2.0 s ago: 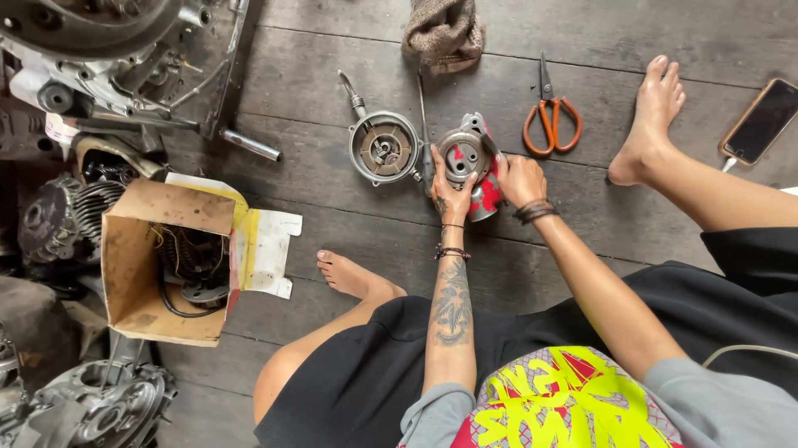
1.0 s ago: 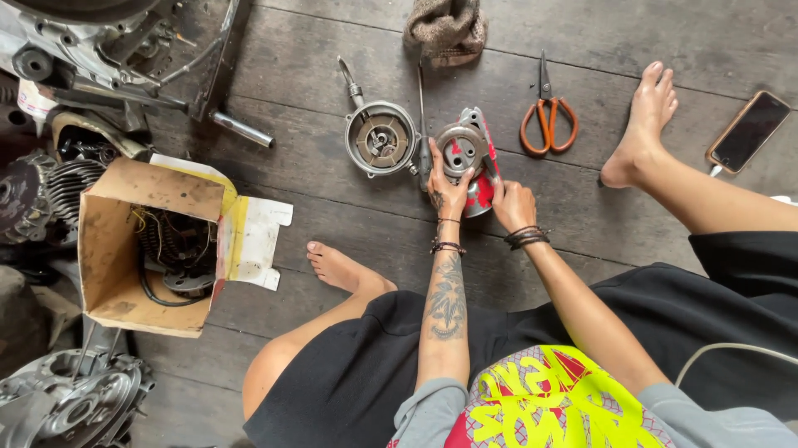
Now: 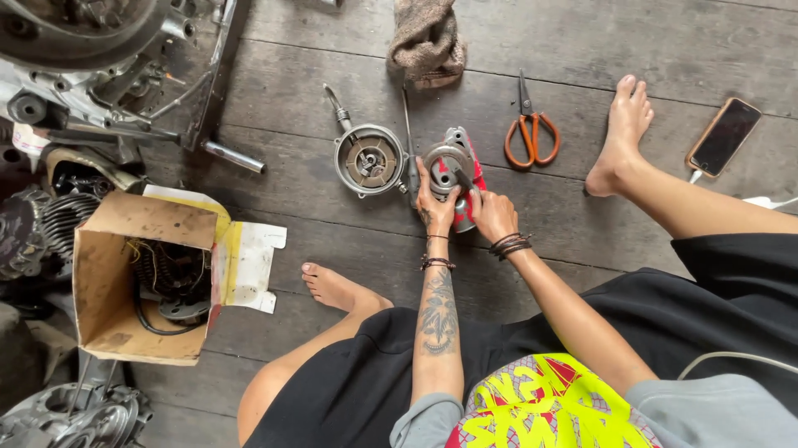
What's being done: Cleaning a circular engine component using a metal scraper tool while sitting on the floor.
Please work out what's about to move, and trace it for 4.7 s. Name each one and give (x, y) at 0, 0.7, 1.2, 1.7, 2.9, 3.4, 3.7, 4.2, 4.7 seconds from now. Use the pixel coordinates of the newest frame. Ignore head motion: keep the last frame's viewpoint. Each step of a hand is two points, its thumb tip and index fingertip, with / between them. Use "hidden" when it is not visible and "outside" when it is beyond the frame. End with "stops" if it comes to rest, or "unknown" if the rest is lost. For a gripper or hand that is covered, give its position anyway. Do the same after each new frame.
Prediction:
gray-handled wire scraper brush: (473, 190) (474, 155) (466, 151) (479, 186) (484, 179) (484, 174) (461, 148) (476, 160) (481, 179)
right hand: (472, 191)/(476, 205) (475, 158)/(482, 173) (464, 151)/(471, 166) (481, 189)/(482, 205) (487, 183)/(494, 200) (484, 179)/(491, 191) (460, 149)/(473, 156) (478, 163)/(487, 177) (482, 181)/(487, 180)

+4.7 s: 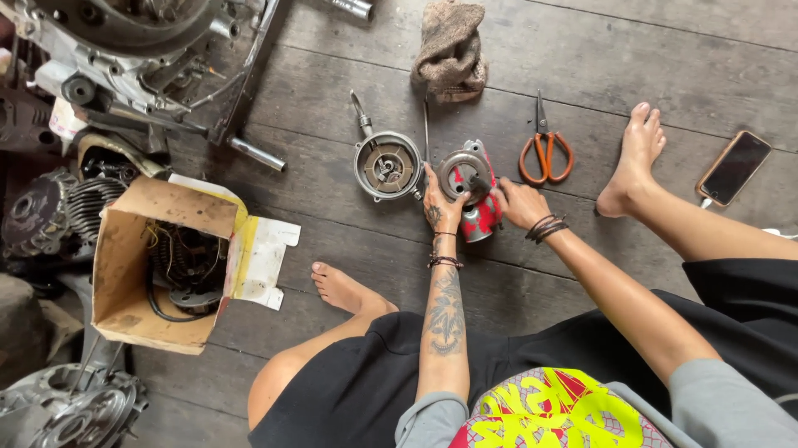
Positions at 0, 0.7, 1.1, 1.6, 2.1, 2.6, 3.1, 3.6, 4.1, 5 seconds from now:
gray-handled wire scraper brush: (494, 190) (495, 167) (494, 170) (493, 191) (495, 181) (488, 205) (487, 184) (489, 168) (485, 161) (498, 188)
left hand: (469, 194)/(427, 163) (462, 193)/(449, 197) (462, 193)/(449, 198) (460, 192)/(449, 198) (460, 194)/(450, 200) (456, 196)/(446, 196) (469, 186)/(422, 166) (473, 193)/(429, 165) stops
right hand: (495, 192)/(500, 192) (495, 170)/(502, 173) (495, 170)/(501, 173) (496, 194)/(500, 195) (496, 183)/(500, 183) (492, 206)/(494, 205) (488, 183)/(491, 185) (491, 168)/(495, 173) (486, 161)/(489, 167) (495, 189)/(500, 193)

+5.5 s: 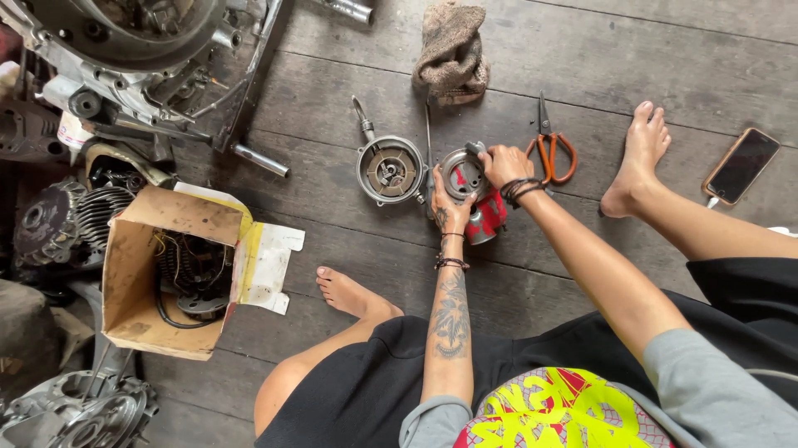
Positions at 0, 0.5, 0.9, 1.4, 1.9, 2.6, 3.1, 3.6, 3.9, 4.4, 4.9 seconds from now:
gray-handled wire scraper brush: (484, 157) (501, 188) (508, 192) (494, 181) (495, 188) (500, 190) (493, 180) stops
right hand: (484, 155)/(487, 159) (496, 190)/(498, 197) (510, 197)/(511, 172) (499, 192)/(486, 173) (502, 205)/(489, 183) (505, 206)/(493, 185) (500, 196)/(487, 173) (501, 199)/(489, 176) (501, 194)/(487, 173) stops

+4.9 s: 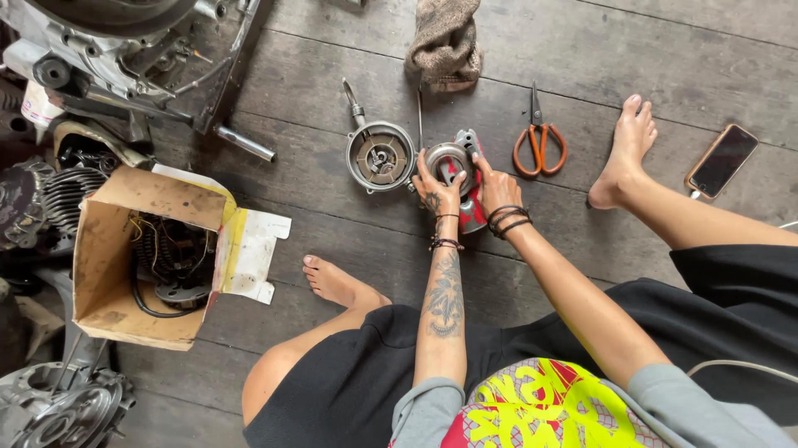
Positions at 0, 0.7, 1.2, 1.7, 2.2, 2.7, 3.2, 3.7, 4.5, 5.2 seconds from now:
gray-handled wire scraper brush: (480, 163) (485, 183) (485, 181) (486, 181) (473, 156) (479, 170) (472, 165) (489, 198) (495, 210) (482, 190)
left hand: (465, 173)/(421, 148) (465, 175)/(421, 151) (464, 175)/(420, 151) (464, 176)/(419, 152) (461, 174)/(417, 150) (461, 173)/(417, 149) (460, 175)/(416, 152) (464, 185)/(424, 149) (432, 177)/(415, 161) (464, 182)/(419, 153)
right hand: (487, 181)/(475, 158) (491, 200)/(479, 177) (490, 195)/(478, 170) (493, 197)/(480, 173) (483, 173)/(467, 150) (488, 189)/(475, 164) (480, 184)/(466, 159) (490, 209)/(484, 188) (471, 215)/(497, 197) (496, 187)/(503, 184)

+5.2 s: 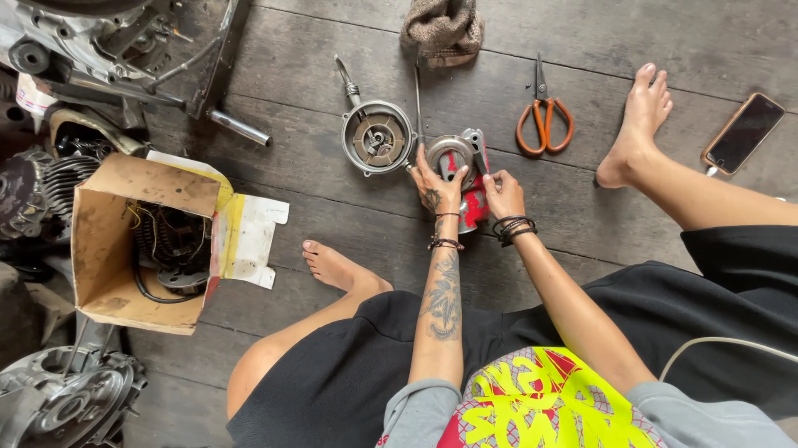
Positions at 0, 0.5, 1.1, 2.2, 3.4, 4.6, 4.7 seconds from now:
gray-handled wire scraper brush: (489, 178) (491, 179) (489, 185) (507, 185) (486, 181) (496, 169) (489, 175)
left hand: (470, 170)/(422, 141) (471, 171)/(424, 142) (469, 175)/(426, 146) (436, 176)/(431, 175) (457, 179)/(430, 171) (449, 179)/(433, 177) (450, 177)/(433, 176)
right hand: (503, 175)/(511, 172) (494, 170)/(496, 176) (488, 185)/(493, 191) (514, 183)/(500, 200) (486, 181)/(489, 181) (496, 168)/(499, 170) (489, 176)/(492, 176)

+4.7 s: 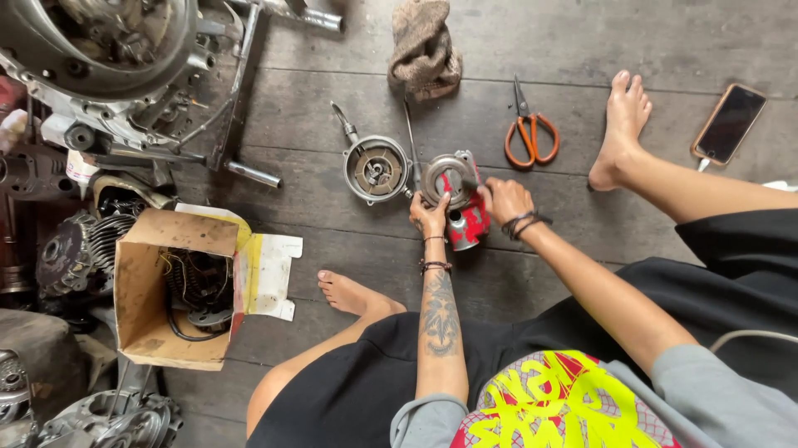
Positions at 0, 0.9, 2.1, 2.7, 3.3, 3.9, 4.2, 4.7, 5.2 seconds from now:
circular metal ring plate: (448, 182) (431, 183) (513, 302) (523, 300) (513, 292) (517, 275) (521, 293) (521, 297) (527, 315)
gray-handled wire scraper brush: (483, 189) (481, 124) (666, 330) (686, 248) (662, 213) (679, 164) (703, 180) (678, 220) (652, 239)
left hand: (449, 197)/(433, 197) (420, 179)/(416, 166) (456, 266)/(551, 185) (491, 252)/(554, 183) (481, 248)/(555, 206) (468, 233)/(531, 225) (460, 241)/(543, 236) (476, 264)/(559, 193) (479, 267)/(571, 210)
right hand: (482, 190)/(487, 190) (478, 124)/(484, 132) (573, 332)/(518, 361) (621, 231)/(571, 236) (563, 265)/(532, 291) (587, 191)/(542, 231) (585, 207)/(542, 242) (561, 240)/(531, 279) (570, 271)/(528, 308)

